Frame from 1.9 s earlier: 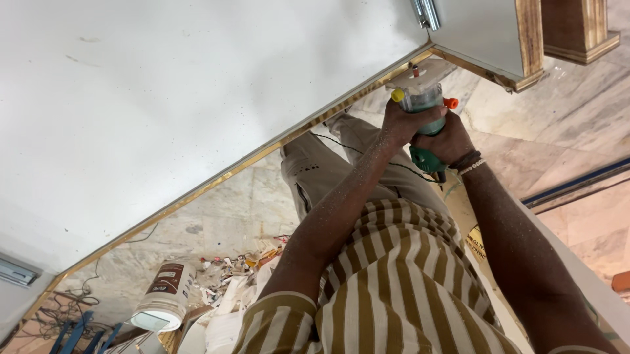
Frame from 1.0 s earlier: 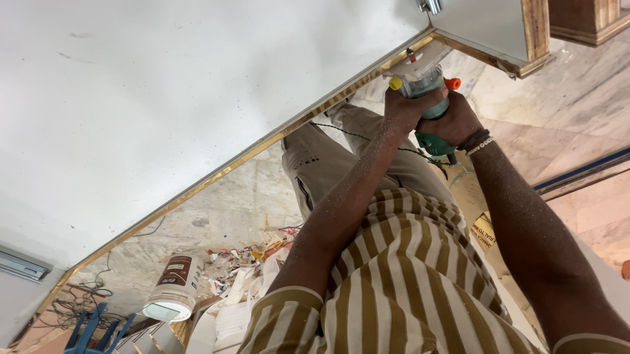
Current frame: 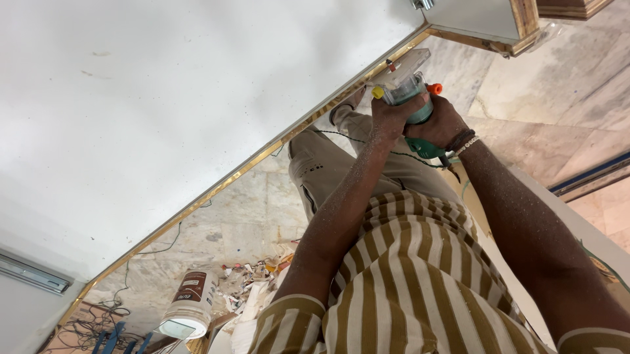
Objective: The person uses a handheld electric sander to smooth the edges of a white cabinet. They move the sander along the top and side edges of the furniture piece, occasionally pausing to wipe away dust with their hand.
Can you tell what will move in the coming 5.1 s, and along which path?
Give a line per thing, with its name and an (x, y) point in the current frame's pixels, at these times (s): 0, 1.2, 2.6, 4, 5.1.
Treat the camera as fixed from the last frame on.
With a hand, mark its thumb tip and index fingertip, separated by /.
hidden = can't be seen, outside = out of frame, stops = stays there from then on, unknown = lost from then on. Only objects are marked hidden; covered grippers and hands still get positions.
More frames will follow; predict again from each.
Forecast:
green handheld electric trimmer with clear base: (414, 104) (407, 108) (406, 108) (381, 120) (342, 209)
left hand: (423, 97)/(415, 84) (416, 99)/(407, 87) (414, 99)/(407, 85) (369, 129)/(352, 99) (217, 130)/(229, 100)
right hand: (404, 132)/(411, 105) (397, 134)/(406, 108) (395, 133)/(404, 108) (375, 144)/(381, 115) (329, 219)/(333, 204)

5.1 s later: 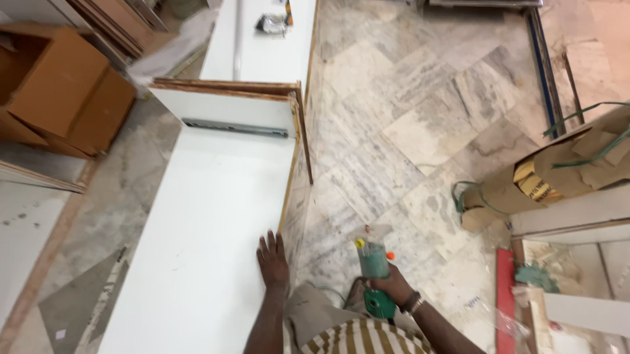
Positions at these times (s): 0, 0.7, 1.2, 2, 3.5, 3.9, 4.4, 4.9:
green handheld electric trimmer with clear base: (375, 270) (357, 291) (346, 299) (345, 275) (329, 303) (351, 289) (353, 270) (336, 275)
left hand: (274, 257)/(277, 231) (307, 311)/(280, 287) (313, 340)/(287, 307) (311, 309)/(284, 301) outside (288, 333)/(270, 309) (292, 289)/(276, 264) (281, 248)/(266, 222)
right hand: (370, 282)/(369, 273) (351, 303)/(347, 294) (342, 312)/(342, 302) (346, 288)/(343, 280) (329, 318)/(328, 307) (346, 300)/(345, 293) (347, 279)/(347, 273) (329, 285)/(331, 278)

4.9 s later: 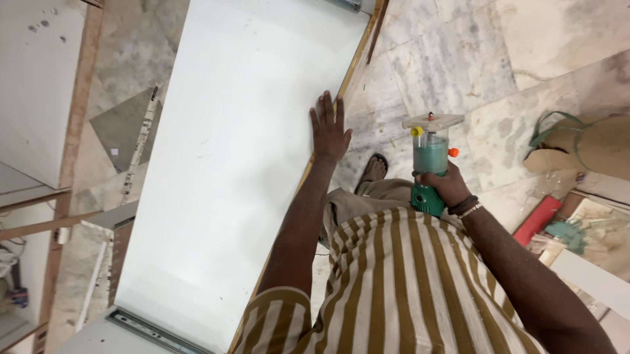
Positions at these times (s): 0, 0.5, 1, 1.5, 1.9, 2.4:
green handheld electric trimmer with clear base: (430, 165) (412, 169) (408, 158) (382, 136) (389, 119) (404, 149)
left hand: (353, 129)/(336, 95) (338, 106)/(325, 68) (328, 112)/(290, 85) (316, 121)/(290, 88) (317, 122)/(289, 88) (354, 111)/(331, 77)
right hand: (422, 177)/(421, 168) (402, 177)/(402, 166) (401, 171)/(399, 165) (375, 149)/(375, 141) (382, 129)/(381, 122) (398, 161)/(396, 149)

